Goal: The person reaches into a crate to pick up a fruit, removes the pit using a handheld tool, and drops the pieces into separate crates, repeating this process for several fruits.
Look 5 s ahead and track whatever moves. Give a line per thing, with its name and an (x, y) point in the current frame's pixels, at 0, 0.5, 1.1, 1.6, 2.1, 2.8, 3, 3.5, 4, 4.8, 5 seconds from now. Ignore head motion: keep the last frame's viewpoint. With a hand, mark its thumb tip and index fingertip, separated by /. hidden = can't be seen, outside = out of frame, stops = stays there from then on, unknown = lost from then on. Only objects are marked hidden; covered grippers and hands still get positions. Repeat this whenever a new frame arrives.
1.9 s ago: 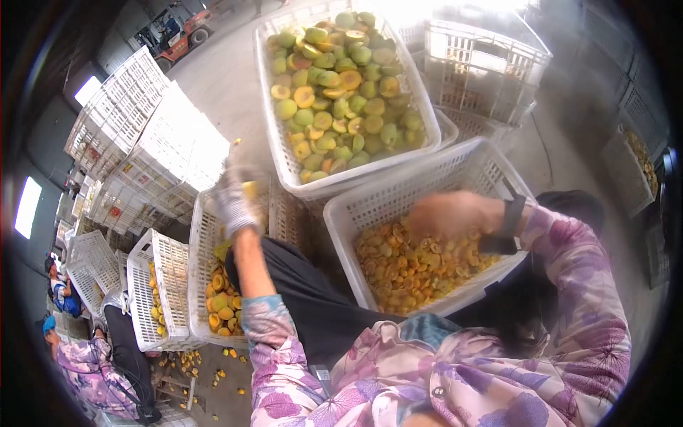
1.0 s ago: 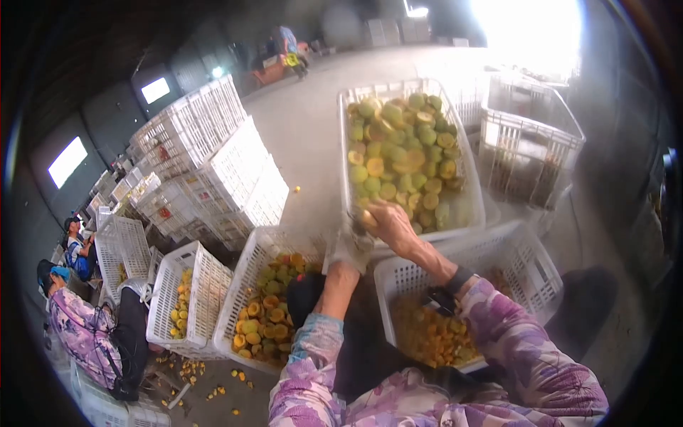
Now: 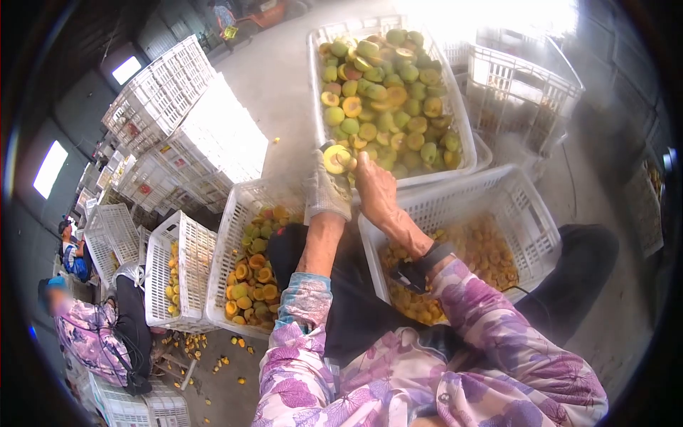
wooden-handled pitting tool: (350, 163) (355, 172) (361, 192) (394, 210) (383, 183) (367, 148) (366, 178) (348, 177) (365, 175) (354, 188) (370, 183)
yellow-green fruit half: (336, 159) (346, 168) (348, 185) (376, 204) hidden hidden hidden hidden hidden hidden hidden
yellow-green fruit half: hidden hidden hidden hidden hidden (331, 169) (326, 169) (334, 169) (350, 175) (338, 178) (350, 171)
left hand: (316, 153)/(334, 145) (353, 166)/(347, 153) (329, 161)/(345, 172) (362, 165)/(368, 185) (285, 156)/(268, 148) (329, 161)/(340, 152) (296, 154)/(323, 145) (305, 154)/(333, 150) (329, 145)/(354, 148) (314, 151)/(338, 162) (331, 150)/(354, 161)
right hand: (365, 176)/(365, 169) (363, 191)/(364, 177) (361, 216)/(365, 218) (418, 228)/(408, 214) (428, 152)/(423, 149) (367, 149)/(365, 141) (373, 195)/(376, 183) (360, 194)/(359, 178) (374, 186)/(366, 179) (354, 214)/(356, 213) (369, 206)/(373, 208)

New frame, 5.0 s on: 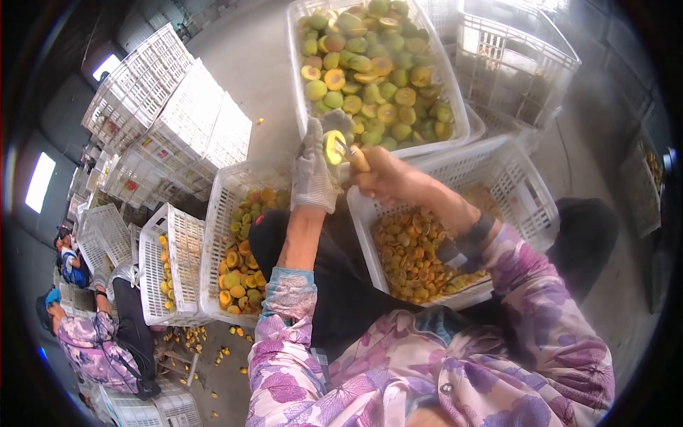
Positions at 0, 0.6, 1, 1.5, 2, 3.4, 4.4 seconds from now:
wooden-handled pitting tool: (356, 158) (345, 180) (361, 187) (381, 205) hidden (353, 141) (362, 162)
yellow-green fruit half: (334, 146) (331, 164) (349, 173) (370, 183) hidden hidden hidden
yellow-green fruit half: hidden hidden hidden hidden hidden (345, 121) (361, 144)
left hand: (312, 125)/(338, 135) (303, 135)/(329, 146) (316, 139)/(343, 152) (354, 136)/(370, 169) (247, 149)/(234, 145) (339, 150)/(333, 125) (346, 139)/(356, 132)
right hand: (356, 183)/(361, 185) (344, 204)/(344, 203) (369, 203)/(368, 198) (387, 227)/(392, 225) (403, 127)/(408, 123) (353, 161)/(351, 160) (358, 188)/(355, 188)

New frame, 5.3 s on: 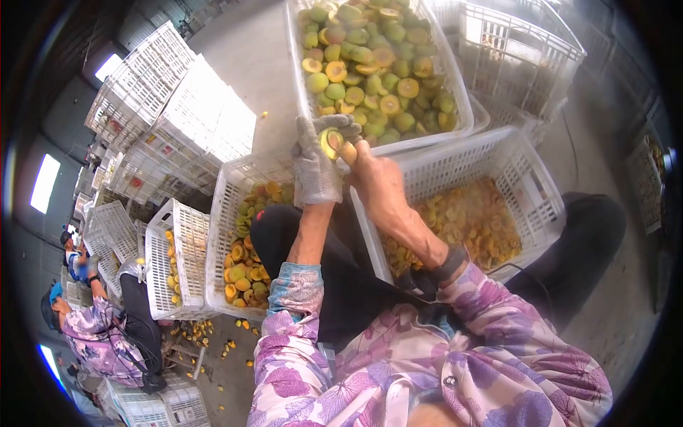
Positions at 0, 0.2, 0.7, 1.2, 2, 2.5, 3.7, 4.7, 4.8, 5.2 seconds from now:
wooden-handled pitting tool: (347, 152) (344, 156) (346, 159) (356, 158) (330, 167) (344, 169) (378, 168) hidden hidden hidden
yellow-green fruit half: (332, 142) (327, 148) (327, 145) (337, 153) (313, 158) (327, 158) (364, 153) hidden hidden hidden
yellow-green fruit half: (329, 145) (329, 145) (329, 145) (329, 145) (329, 145) (329, 145) (329, 145) (329, 145) (329, 145) (326, 124)
left hand: (301, 120)/(340, 124) (295, 126)/(337, 128) (297, 121)/(334, 131) (318, 124)/(345, 132) (274, 137)/(300, 144) (292, 132)/(317, 142) (319, 119)/(360, 134) (272, 136)/(287, 154) (247, 144)/(254, 157) (251, 144)/(240, 142)
right hand: (354, 175)/(361, 158) (351, 177)/(359, 164) (350, 169)/(352, 160) (363, 171)/(361, 164) (341, 180)/(343, 169) (350, 184)/(350, 179) (379, 186)/(382, 190) (447, 233)/(445, 228) (441, 220)/(440, 214) (330, 142)/(331, 130)

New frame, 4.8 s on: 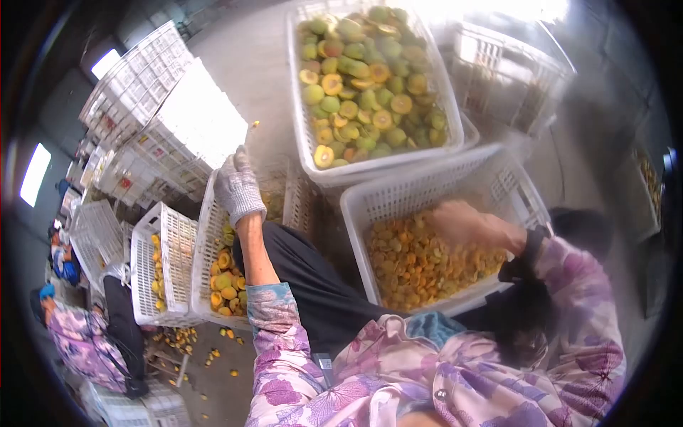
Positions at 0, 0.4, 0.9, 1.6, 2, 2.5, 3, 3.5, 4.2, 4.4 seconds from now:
wooden-handled pitting tool: hidden hidden (323, 134) (309, 151) (307, 156) (333, 169) (341, 189) (419, 212) hidden hidden
yellow-green fruit half: (323, 156) (321, 136) (306, 127) (291, 148) (294, 152) (309, 163) (328, 169) (315, 167) hidden hidden
left hand: (245, 149)/(250, 163) (249, 149)/(236, 147) (288, 135)/(293, 121) (264, 133)/(289, 128) (274, 139)/(295, 139) (289, 138)/(317, 147) (315, 137)/(341, 159) (297, 141)/(314, 148) (314, 139)/(313, 137) (338, 143)/(341, 147)
right hand: (432, 232)/(430, 227) (324, 153)/(326, 142) (321, 126)/(329, 134) (323, 174)/(323, 153) (322, 174)/(316, 156) (332, 190)/(334, 185) (342, 206)/(343, 208) (418, 198)/(413, 187) (414, 136)/(416, 129) (409, 137)/(409, 131)

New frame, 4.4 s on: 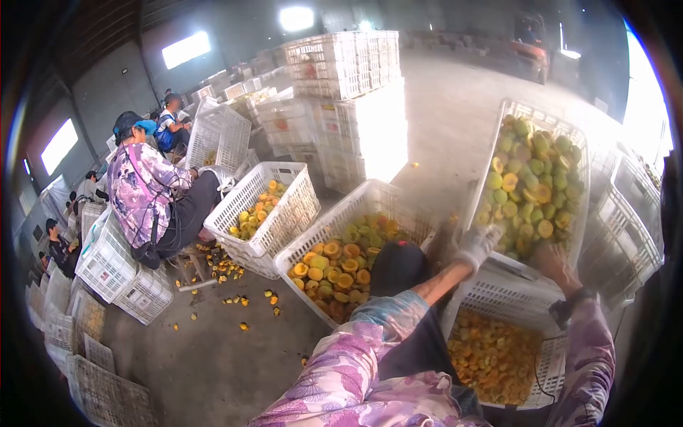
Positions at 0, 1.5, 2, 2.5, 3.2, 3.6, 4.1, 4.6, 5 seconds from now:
wooden-handled pitting tool: hidden (486, 237) (494, 244) (493, 271) (497, 277) (508, 298) hidden hidden hidden
yellow-green fruit half: hidden (487, 227) (495, 232) (495, 256) (501, 258) (500, 268) hidden hidden hidden
yellow-green fruit half: hidden hidden hidden hidden hidden hidden hidden (531, 243) (471, 221)
left hand: (500, 231)/(497, 234) (482, 206)/(492, 216) (495, 222)/(496, 232) (492, 224)/(498, 247) (500, 224)/(502, 249) (498, 228)/(502, 248) (472, 201)/(463, 189) (505, 229)/(515, 237) (460, 200)/(480, 205)
right hand: (538, 257)/(540, 252) (483, 250)/(492, 246) (490, 253)/(484, 259) (482, 284)/(483, 284) (491, 292)/(491, 281) (510, 307)/(506, 299) (557, 264)/(556, 262) (542, 237)/(532, 238) (498, 233)/(499, 234)

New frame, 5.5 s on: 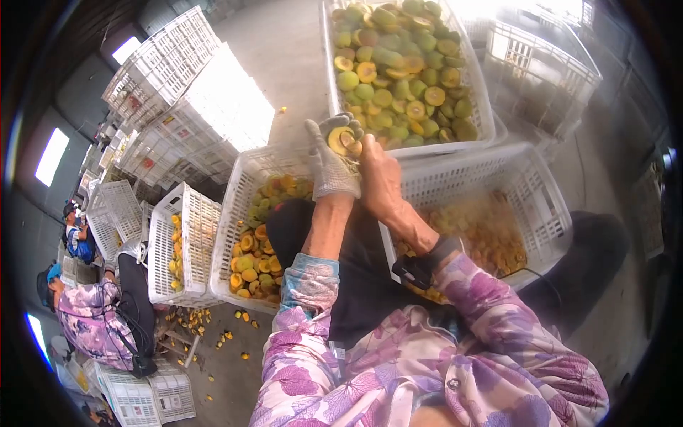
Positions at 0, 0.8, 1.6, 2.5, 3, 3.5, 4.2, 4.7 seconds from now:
wooden-handled pitting tool: (355, 148) (365, 163) hidden hidden (392, 110) (371, 139) (381, 160) (384, 162)
orange-fleshed fruit half: hidden hidden hidden hidden (368, 127) (346, 130) (365, 148) (373, 149)
left hand: (309, 122)/(342, 121) (328, 121)/(351, 137) (250, 133)/(228, 137) (341, 124)/(347, 119) (347, 121)/(377, 115) (324, 115)/(347, 111) (343, 115)/(370, 137) (351, 121)/(372, 135)
right hand: (366, 166)/(365, 148) (363, 173)/(366, 173) (469, 142)/(468, 142) (440, 90)/(448, 70) (380, 123)/(378, 112) (381, 157)/(381, 143) (379, 177)/(384, 173) (389, 188)/(393, 191)

